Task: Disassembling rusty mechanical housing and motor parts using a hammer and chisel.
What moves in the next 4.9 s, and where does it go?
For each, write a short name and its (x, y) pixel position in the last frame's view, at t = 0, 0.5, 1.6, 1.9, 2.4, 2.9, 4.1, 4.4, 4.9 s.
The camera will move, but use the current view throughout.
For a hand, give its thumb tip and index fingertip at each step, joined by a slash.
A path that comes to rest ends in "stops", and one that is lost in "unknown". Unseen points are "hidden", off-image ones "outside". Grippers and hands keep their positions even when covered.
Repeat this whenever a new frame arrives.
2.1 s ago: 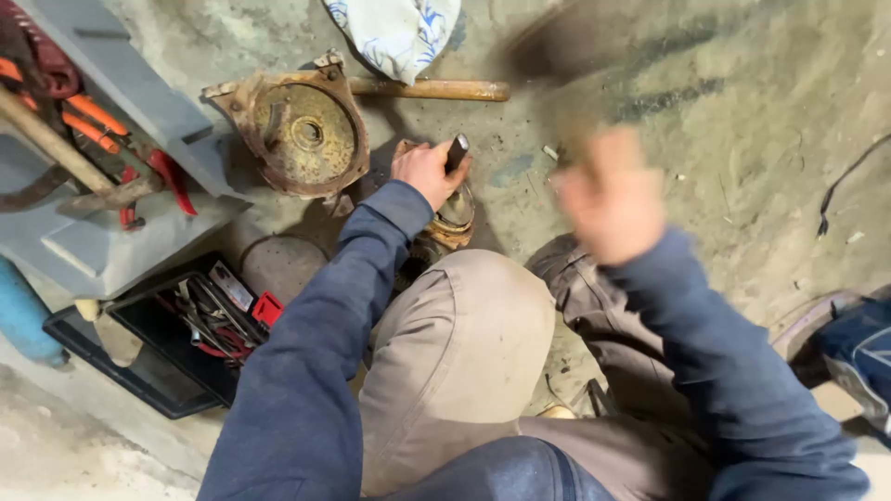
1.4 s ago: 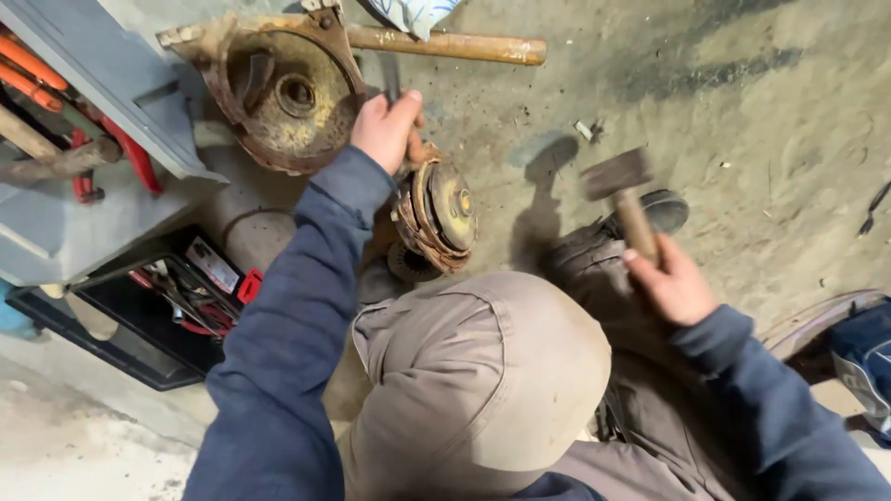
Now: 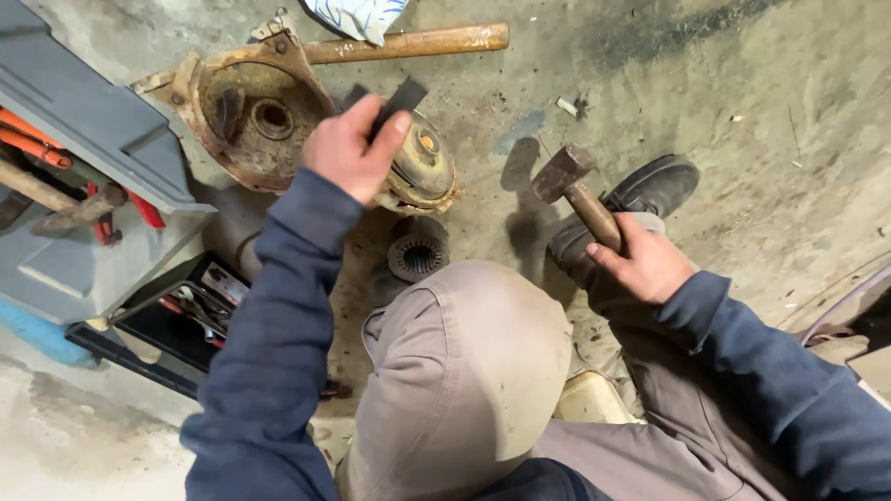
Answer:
club hammer with wooden handle: (583, 202) (578, 204) (519, 113) (625, 139) (579, 199) (879, 45) (608, 179) (590, 185) (697, 239)
dark steel chisel: (394, 111) (428, 110) (425, 145) (389, 129) (422, 148) (427, 161) (427, 189) (429, 211) (440, 206)
rusty impeller and rotor assembly: (415, 164) (419, 185) (419, 185) (410, 196) (387, 193) stops
left hand: (407, 118)/(379, 136) (446, 122)/(435, 106) (436, 150)/(423, 133) (409, 130)/(405, 117) (437, 164)/(418, 144) (436, 174)/(419, 160) (448, 199)/(430, 181) (437, 218)/(429, 198) (436, 218)/(431, 203)
right hand: (590, 250)/(606, 224) (586, 251)/(604, 224) (545, 176)/(566, 139) (634, 208)/(652, 182) (596, 251)/(605, 221) (709, 166)/(730, 143) (617, 240)/(619, 216) (602, 242)/(617, 204) (597, 252)/(609, 206)

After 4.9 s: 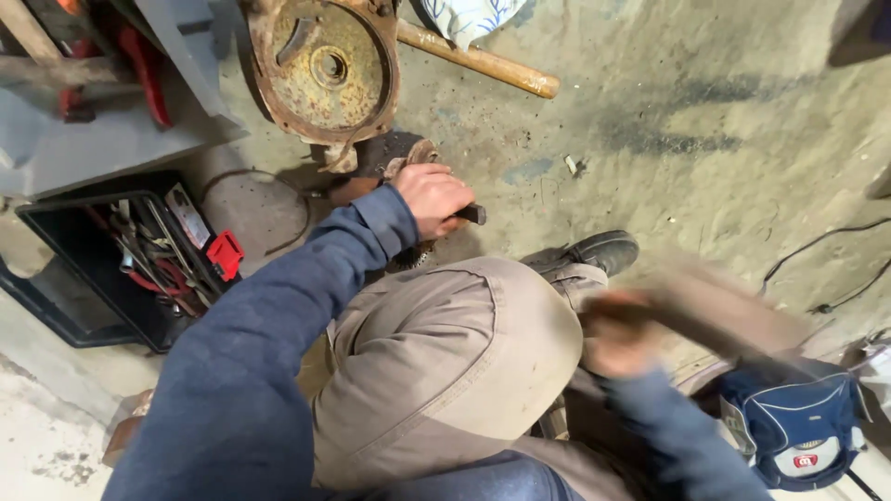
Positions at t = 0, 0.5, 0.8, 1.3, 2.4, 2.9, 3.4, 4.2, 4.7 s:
club hammer with wooden handle: (689, 317) (628, 212) (573, 213) (572, 216) (572, 216) (572, 214) (572, 206) (612, 255) (548, 283)
dark steel chisel: (462, 212) (393, 108) (427, 117) (437, 129) (443, 228) (516, 190) (556, 199) (539, 208) (522, 203)
rusty impeller and rotor assembly: (406, 170) (422, 197) (430, 199) (418, 200) (424, 143) (407, 152) stops
left hand: (453, 221)/(456, 206) (422, 119)/(422, 118) (448, 132)/(426, 128) (448, 145)/(421, 132) (459, 237)/(457, 210) (522, 217)/(526, 198) (559, 207)/(578, 196) (538, 222)/(564, 213) (533, 233)/(551, 224)
right hand: (599, 301)/(622, 265) (611, 255)/(620, 243) (563, 242)/(564, 243) (502, 224)/(519, 211) (513, 177)/(519, 145) (596, 229)/(598, 228) (569, 228)/(564, 228) (586, 268)/(599, 260) (527, 287)/(543, 281)

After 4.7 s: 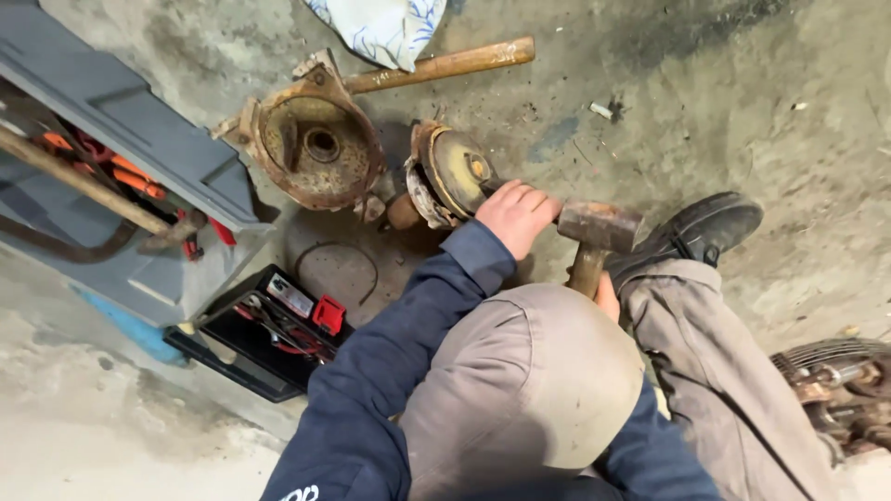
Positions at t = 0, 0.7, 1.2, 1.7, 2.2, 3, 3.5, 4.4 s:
club hammer with wooden handle: (590, 257) (797, 248) (723, 257) (654, 236) (557, 261) (659, 239) (643, 185) (495, 183)
dark steel chisel: (515, 199) (522, 177) (493, 193) (481, 223) (465, 228) (470, 217) (465, 300) (336, 267)
rusty impeller and rotor assembly: (448, 175) (448, 175) (448, 175) (448, 175) (448, 175) (448, 175) (448, 175) (368, 236)
left hand: (538, 221)/(553, 205) (534, 186)/(552, 171) (503, 208)/(515, 191) (491, 232)/(507, 213) (488, 232)/(496, 210) (482, 222)/(496, 199) (471, 305)/(474, 283) (358, 261)/(349, 270)
right hand: (562, 272)/(579, 260) (728, 269)/(748, 257) (681, 282)/(677, 294) (644, 268)/(646, 268) (559, 266)/(561, 262) (714, 261)/(686, 258) (634, 208)/(640, 210) (539, 184)/(571, 148)

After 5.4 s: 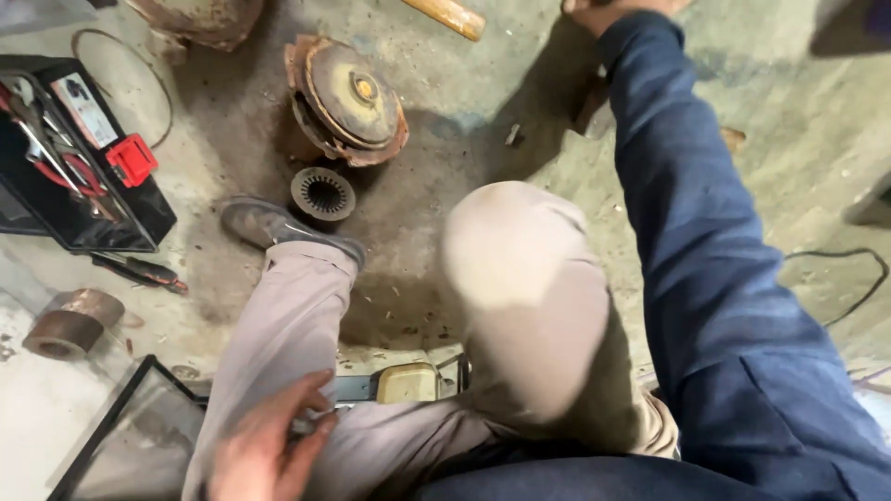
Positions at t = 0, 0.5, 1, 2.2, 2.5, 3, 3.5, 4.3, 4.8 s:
club hammer with wooden handle: (601, 109) (601, 109) (601, 109) (632, 114) (611, 131) (240, 59) outside (506, 135) (454, 137)
dark steel chisel: (303, 422) (309, 358) (358, 355) (318, 55) (319, 83) (362, 107) (362, 120) (347, 84) (373, 86)
rusty impeller and rotor assembly: (347, 102) (347, 102) (347, 102) (347, 102) (319, 135) (300, 179) (282, 188) (301, 157) (299, 144)
left hand: (318, 419)/(316, 367) (331, 351)/(322, 338) (363, 353)/(363, 327) (330, 54)/(330, 46) (332, 81)/(331, 85) (359, 108)/(354, 110) (376, 121)/(362, 113) (361, 91)/(346, 95) (374, 93)/(359, 98)

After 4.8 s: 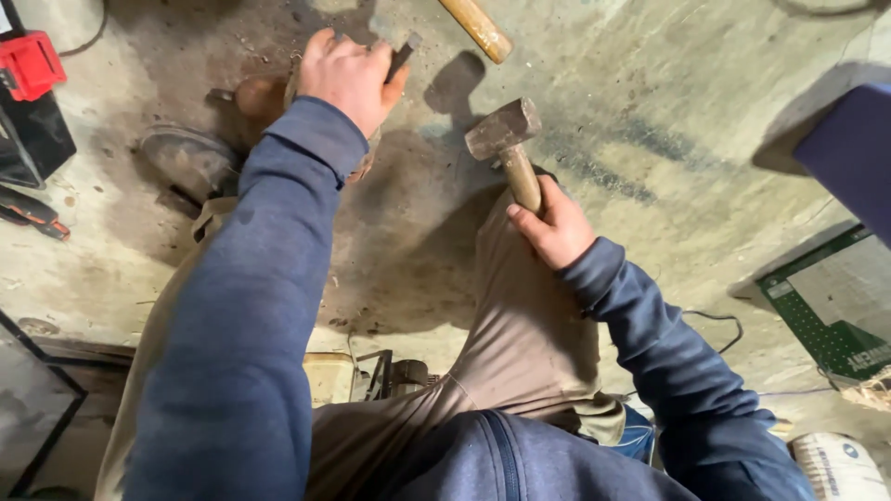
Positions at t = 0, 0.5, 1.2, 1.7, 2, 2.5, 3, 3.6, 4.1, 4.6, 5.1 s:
club hammer with wooden handle: (518, 170) (717, 76) (548, 149) (494, 145) (476, 156) (473, 216) (493, 185) (454, 188) (443, 204) (380, 218) (485, 261)
dark steel chisel: (398, 61) (414, 88) (294, 93) (327, 116) (344, 117) (385, 118) (338, 133) (350, 140) (358, 138) (355, 135) (344, 147)
rusty impeller and rotor assembly: (320, 104) (302, 104) (302, 95) (298, 83) (278, 89) (310, 97) (278, 83) stops
left hand: (398, 70)/(377, 68) (412, 99)/(393, 89) (322, 84)/(322, 83) (341, 95)/(334, 87) (341, 104)/(338, 96) (385, 124)/(370, 105) (348, 113)/(343, 98) (370, 138)/(365, 129) (373, 140)/(366, 127) (381, 140)/(368, 129) (373, 149)/(359, 148)
right hand: (512, 211)/(522, 196) (653, 116)/(634, 114) (544, 179)/(546, 178) (491, 193)/(499, 179) (508, 197)/(527, 147) (491, 225)/(501, 193) (500, 220)/(505, 200) (469, 226)/(471, 211) (483, 239)/(483, 207) (468, 217)/(473, 194) (515, 265)/(522, 246)

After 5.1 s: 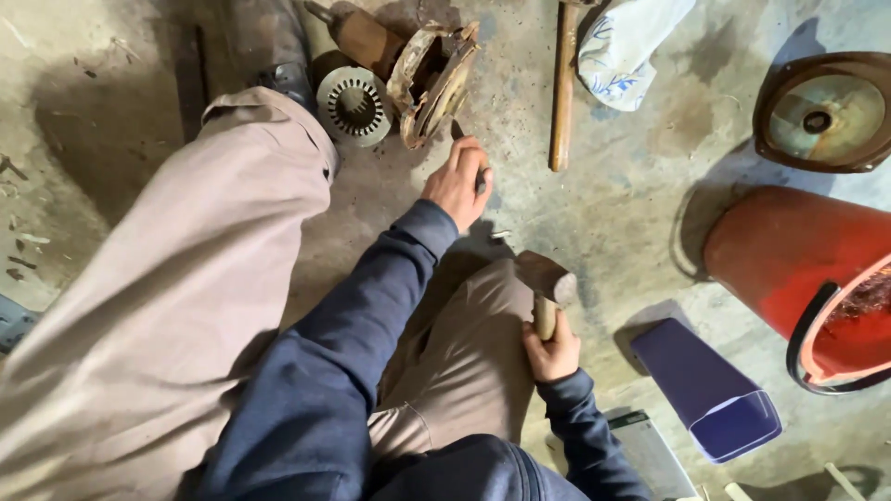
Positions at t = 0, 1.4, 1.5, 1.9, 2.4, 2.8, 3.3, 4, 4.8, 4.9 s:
club hammer with wooden handle: (546, 306) (559, 318) (561, 311) (558, 296) (692, 368) (580, 268) (586, 229) (550, 215) (605, 96) (605, 96)
dark steel chisel: (469, 156) (476, 189) (477, 166) (467, 128) (484, 136) (487, 161) (460, 205) (404, 225) stops
rusty impeller and rotor assembly: (425, 81) (425, 81) (425, 81) (425, 81) (425, 81) (425, 81) (425, 81) (423, 50) (410, 38) (405, 40)
left hand: (491, 172)/(482, 164) (482, 200)/(490, 184) (487, 179)/(494, 164) (483, 143)/(491, 134) (488, 143)/(495, 130) (488, 172)/(500, 158) (465, 203)/(459, 195) outside outside outside
right hand: (529, 323)/(540, 310) (540, 327)/(547, 326) (541, 320)/(551, 319) (541, 313)/(550, 309) (590, 294)/(602, 273) (548, 266)/(557, 258) (588, 248)/(575, 258) (557, 228)/(555, 242) (458, 57)/(468, 44) (460, 52)/(463, 50)

